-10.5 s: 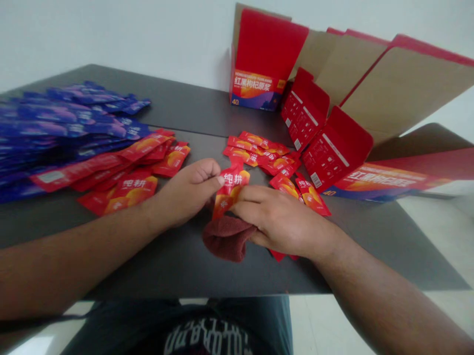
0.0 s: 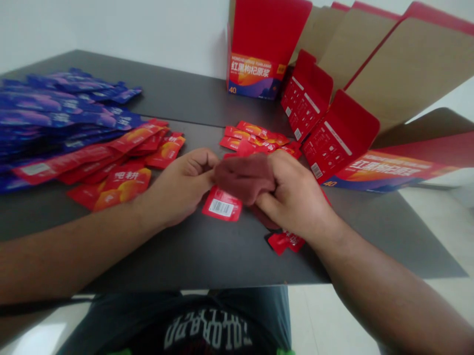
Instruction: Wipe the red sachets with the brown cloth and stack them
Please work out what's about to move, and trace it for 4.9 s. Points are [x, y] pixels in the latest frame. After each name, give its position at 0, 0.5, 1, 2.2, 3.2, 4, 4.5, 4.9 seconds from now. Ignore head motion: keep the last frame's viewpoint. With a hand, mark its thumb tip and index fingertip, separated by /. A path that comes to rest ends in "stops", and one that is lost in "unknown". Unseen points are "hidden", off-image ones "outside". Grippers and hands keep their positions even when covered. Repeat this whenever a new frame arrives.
brown cloth: [246, 178] [257, 165] [249, 172] [258, 175] [297, 138] [316, 123] [309, 128] [303, 132]
red sachet: [224, 196] hidden hidden [199, 137] [151, 138] hidden hidden hidden
red sachet: hidden hidden hidden hidden [244, 146] [257, 153] [243, 170] [243, 180]
right hand: [254, 190]/[256, 188] [259, 180]/[260, 176] [255, 185]/[255, 179] [261, 180]/[262, 178] [290, 136]/[292, 127] [314, 118]/[314, 116] [305, 125]/[305, 119] [299, 129]/[297, 123]

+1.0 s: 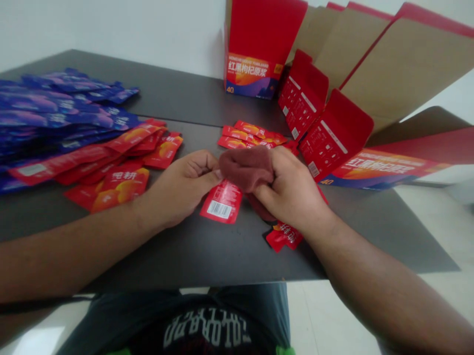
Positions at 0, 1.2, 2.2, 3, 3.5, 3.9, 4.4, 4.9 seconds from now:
brown cloth: [247, 171] [257, 174] [294, 137] [313, 122] [306, 127] [301, 132] [255, 164] [250, 165]
red sachet: hidden [197, 137] [150, 138] hidden hidden hidden hidden hidden
red sachet: hidden hidden [243, 145] [255, 153] [241, 169] [241, 179] [234, 194] [232, 195]
right hand: [253, 183]/[253, 178] [259, 179]/[260, 176] [288, 135]/[289, 126] [310, 118]/[311, 115] [302, 124]/[302, 118] [296, 128]/[295, 122] [260, 168]/[257, 162] [258, 176]/[259, 173]

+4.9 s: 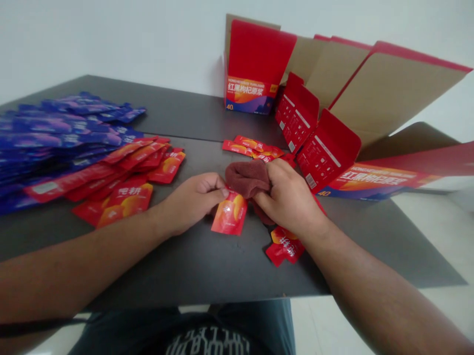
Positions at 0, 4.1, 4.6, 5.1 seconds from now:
brown cloth: [248, 179] [254, 179] [246, 187] [237, 202]
red sachet: [230, 210] hidden [226, 217] [222, 219]
right hand: [256, 189]/[257, 186] [257, 193]/[255, 187] [254, 199]/[252, 195] [250, 209]/[245, 204]

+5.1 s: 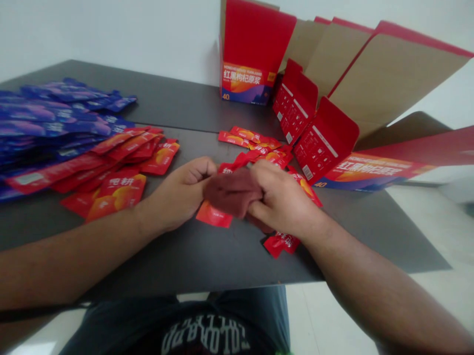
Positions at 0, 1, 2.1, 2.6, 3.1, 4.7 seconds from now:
brown cloth: [233, 192] [222, 225] [267, 181] [252, 193] [255, 186] [233, 195]
red sachet: [216, 207] [226, 184] [221, 185] [204, 199] [225, 200] [226, 192]
left hand: [227, 180]/[213, 186] [225, 179]/[213, 186] [227, 166]/[213, 173] [228, 186]/[226, 205] [225, 184]/[218, 189] [228, 184]/[216, 188]
right hand: [247, 199]/[241, 194] [243, 212]/[236, 210] [252, 184]/[251, 171] [242, 200]/[236, 185] [243, 182]/[241, 176] [249, 199]/[245, 196]

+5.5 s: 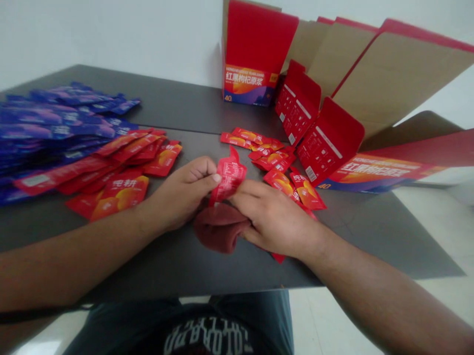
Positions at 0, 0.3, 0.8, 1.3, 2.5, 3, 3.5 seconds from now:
brown cloth: [220, 228] [221, 224] [225, 213] [238, 193] [257, 171] [244, 181] [229, 208]
red sachet: [227, 179] [228, 179] [229, 172] [226, 178] [228, 204] [230, 190] [232, 177]
left hand: [228, 180]/[215, 185] [228, 179]/[216, 185] [227, 176]/[214, 183] [228, 176]/[213, 181] [230, 189]/[224, 192] unknown
right hand: [239, 214]/[232, 211] [239, 215]/[231, 212] [242, 210]/[235, 205] [250, 204]/[247, 201] [257, 181]/[256, 172] [253, 188]/[254, 182] [244, 210]/[240, 206]

